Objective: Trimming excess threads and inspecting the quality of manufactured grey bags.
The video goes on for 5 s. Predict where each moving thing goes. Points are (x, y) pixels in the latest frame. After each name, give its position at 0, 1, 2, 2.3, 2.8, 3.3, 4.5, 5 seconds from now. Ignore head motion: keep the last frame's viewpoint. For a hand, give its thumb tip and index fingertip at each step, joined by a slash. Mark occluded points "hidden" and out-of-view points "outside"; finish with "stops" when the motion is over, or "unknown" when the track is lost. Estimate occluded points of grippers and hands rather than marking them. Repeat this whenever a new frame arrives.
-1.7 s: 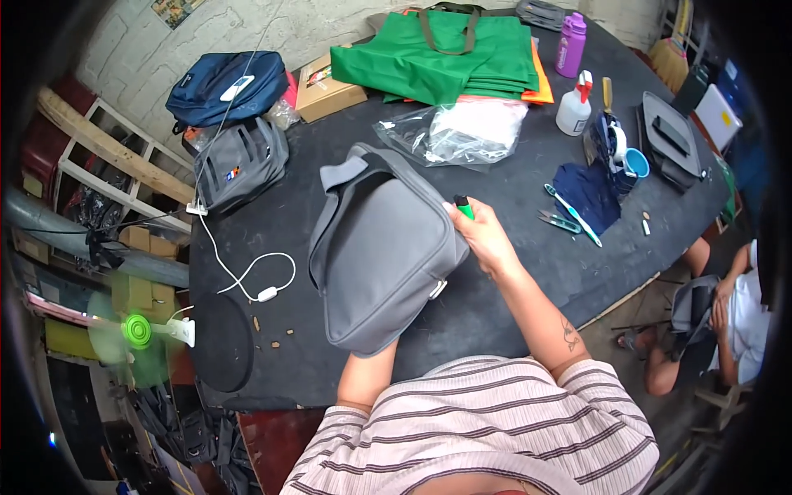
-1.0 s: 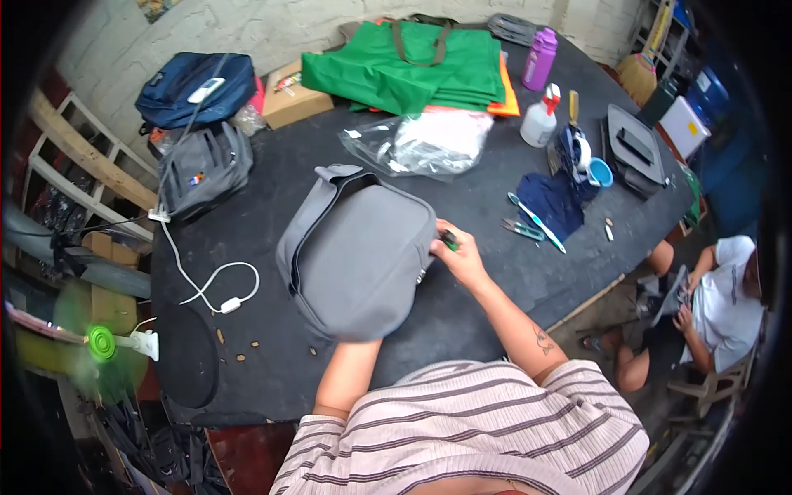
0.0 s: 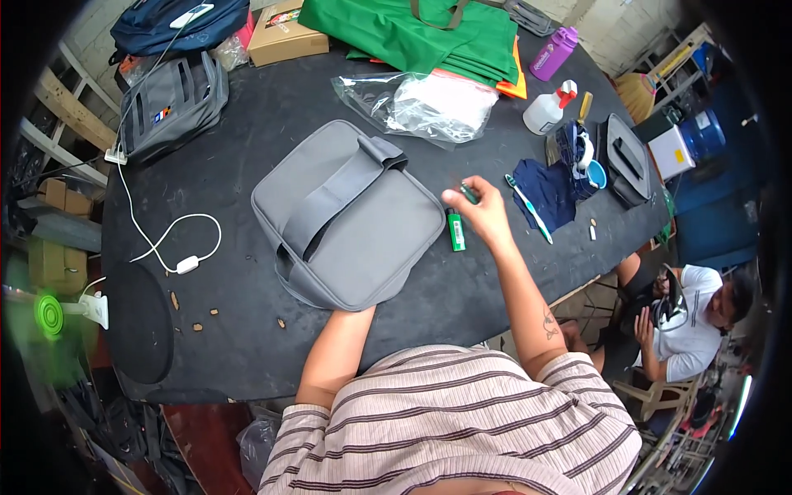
teal thread snips: (468, 193) (452, 187) (474, 187) (468, 190) (482, 186) (494, 173) (483, 200) (467, 185)
right hand: (446, 195)/(456, 195) (461, 190)/(456, 184) (459, 210)/(455, 195) (456, 203)/(457, 198) (438, 206)/(444, 189) (465, 179)/(466, 183) (454, 216)/(452, 203) (452, 189)/(457, 186)

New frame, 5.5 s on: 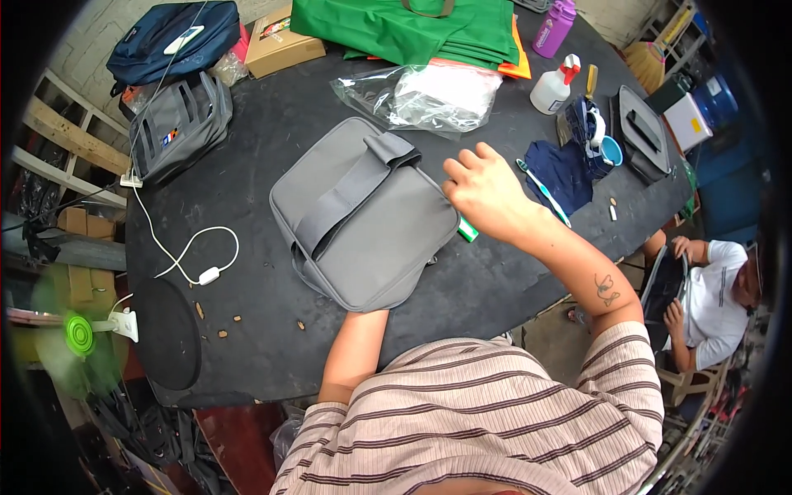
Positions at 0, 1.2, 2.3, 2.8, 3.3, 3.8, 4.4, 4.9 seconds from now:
grey zippered bag with strap: (364, 214) (362, 172) (394, 180) (400, 176) (396, 174) (376, 178) (354, 179) (345, 172)
teal thread snips: hidden (479, 184) hidden (516, 166) (495, 172) (476, 184) (455, 198) (450, 203)
left hand: (433, 224)/(414, 187) (310, 187)/(316, 166) (281, 203)/(308, 176) (289, 202)/(303, 181) (284, 203)/(302, 178) (270, 209)/(288, 177) (301, 209)/(280, 182) (269, 235)/(272, 193)
right hand: (462, 198)/(466, 193) (466, 176)/(469, 185) (500, 142)/(469, 132) (496, 146)/(482, 129) (507, 147)/(485, 136) (475, 161)/(457, 152) (465, 171)/(450, 161) (456, 179)/(450, 168)

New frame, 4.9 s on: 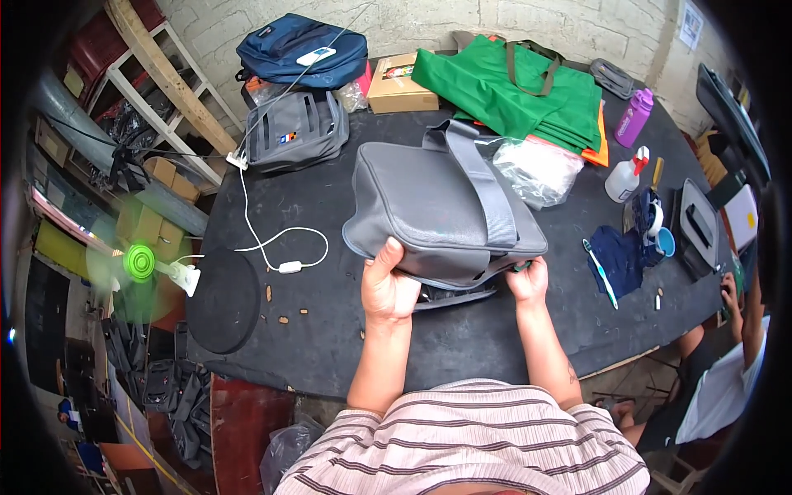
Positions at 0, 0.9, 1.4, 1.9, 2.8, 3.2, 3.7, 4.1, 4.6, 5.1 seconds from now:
grey zippered bag with strap: (445, 215) (445, 234) (446, 237) (447, 242) (442, 242) (448, 239) (440, 238) (429, 250) (440, 217) (441, 217)
teal thread snips: (520, 265) (516, 266) (547, 243) (487, 213) (486, 213) (491, 209) (536, 194) (494, 203) (478, 223) (487, 202)
left hand: (383, 241)/(391, 213) (411, 225)/(415, 215) (427, 233)/(430, 221) (441, 233)/(438, 221) (450, 234)/(446, 219) (448, 235)/(449, 221) (422, 225)/(430, 215) (418, 209)/(430, 204) (450, 160)/(452, 137) (460, 182)/(452, 176)
right hand: (529, 246)/(526, 235) (535, 238)/(520, 226) (536, 243)/(536, 249) (486, 221)/(496, 204) (478, 221)/(500, 205) (476, 223)/(499, 223) (554, 157)/(536, 185) (471, 242)/(479, 196) (442, 239)/(470, 201) (478, 213)/(485, 197)

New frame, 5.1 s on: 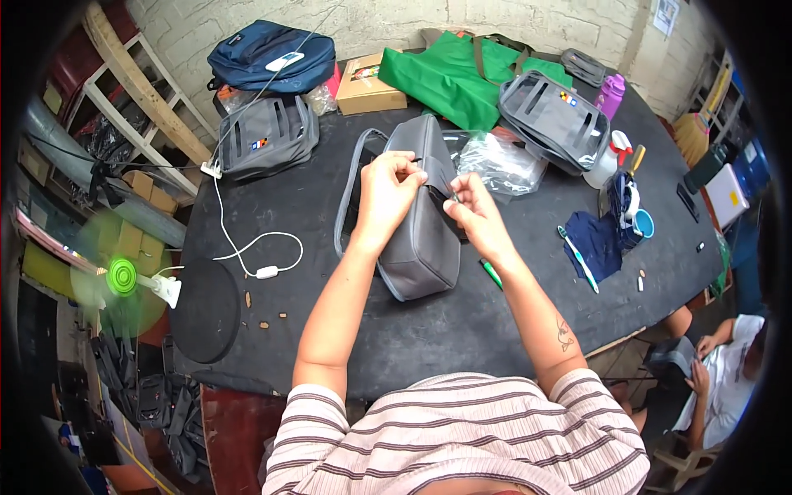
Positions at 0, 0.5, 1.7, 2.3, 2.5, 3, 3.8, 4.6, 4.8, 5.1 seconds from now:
grey zippered bag with strap: (408, 213) (407, 213) (407, 214) (409, 215) (411, 215) (411, 209) (429, 202) (432, 207) (435, 200) (432, 231)
teal thread snips: (453, 196) (444, 175) (438, 156) (441, 162) (441, 166) (485, 237) (497, 153) (523, 213) (528, 229) (536, 252)
left hand: (425, 177)/(417, 172) (416, 170)/(416, 168) (405, 159)/(408, 157) (407, 160)/(406, 155) (408, 160)/(406, 154) (453, 160)/(443, 167) (382, 255)/(374, 227) (392, 232)/(382, 230) (409, 218)/(414, 208) (450, 262)/(446, 256)
right hand: (445, 207)/(451, 190) (454, 183)/(458, 164) (450, 157)/(455, 151) (452, 164)/(458, 154) (452, 168)/(458, 158) (443, 263)/(478, 224) (502, 166)/(505, 158) (508, 234)/(510, 225) (512, 226)/(504, 225) (497, 233)/(487, 239)

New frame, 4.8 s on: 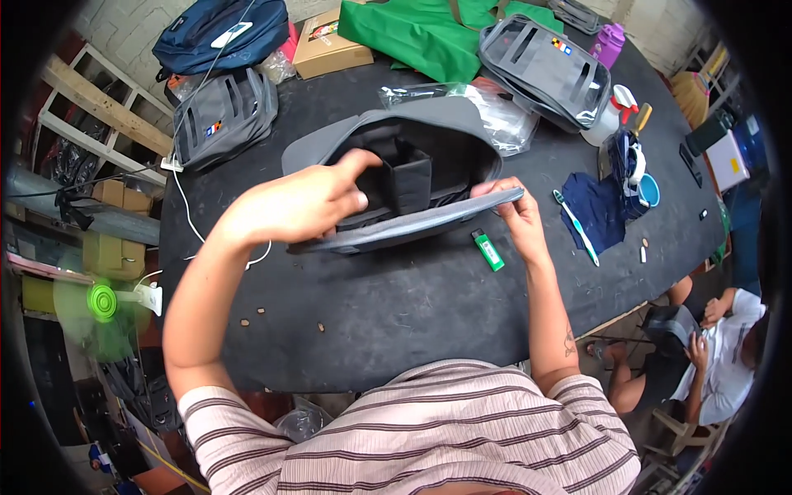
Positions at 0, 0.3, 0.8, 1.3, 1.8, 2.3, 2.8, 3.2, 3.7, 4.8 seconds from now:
grey zippered bag with strap: (402, 176) (405, 206) (401, 193) (391, 195) (378, 192) (372, 194) (379, 195) (377, 186) (373, 185) (394, 171)
teal thread snips: (515, 194) (525, 224) stops
left hand: (368, 207)/(376, 188) (428, 241)/(425, 230) (486, 216)/(485, 213) (430, 231)/(436, 222) (370, 239)/(384, 227) (405, 245)/(404, 239) (389, 251)/(389, 245) (378, 193)/(385, 195) (440, 188)/(443, 158) (504, 158)/(494, 147)
right hand: (499, 200)/(490, 196) (481, 206)/(470, 211) (491, 198)/(482, 200) (473, 207)/(474, 198) (470, 197)/(465, 189) (466, 184)/(459, 185) (476, 175)/(465, 181) (464, 196)/(465, 185) (475, 204)/(473, 193) (516, 147)/(507, 161)

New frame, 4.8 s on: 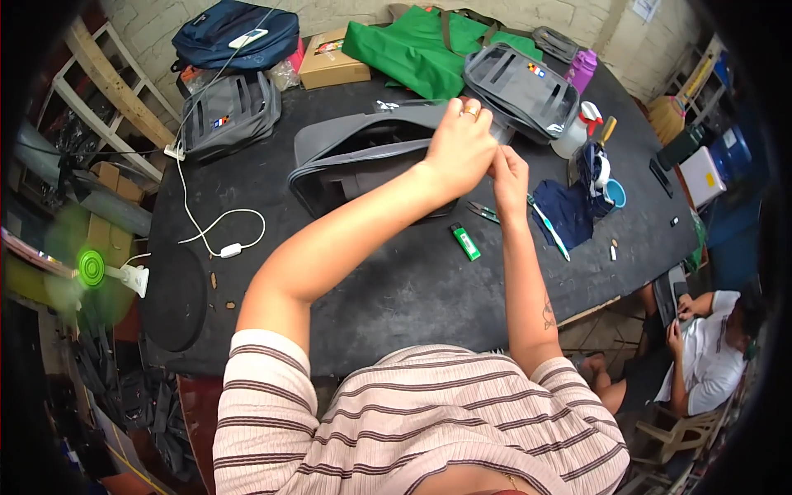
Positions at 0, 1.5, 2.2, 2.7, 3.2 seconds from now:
grey zippered bag with strap: (386, 163) (389, 174) (390, 174) (390, 180) (384, 178)
left hand: (480, 153)/(471, 144) (439, 131)/(428, 131) (289, 164)/(291, 175) (309, 218)/(310, 223) (327, 186)/(309, 164)
right hand: (490, 147)/(482, 160) (472, 165)/(478, 165) (389, 171)/(388, 152) (381, 170)/(388, 161) (444, 169)/(446, 145)

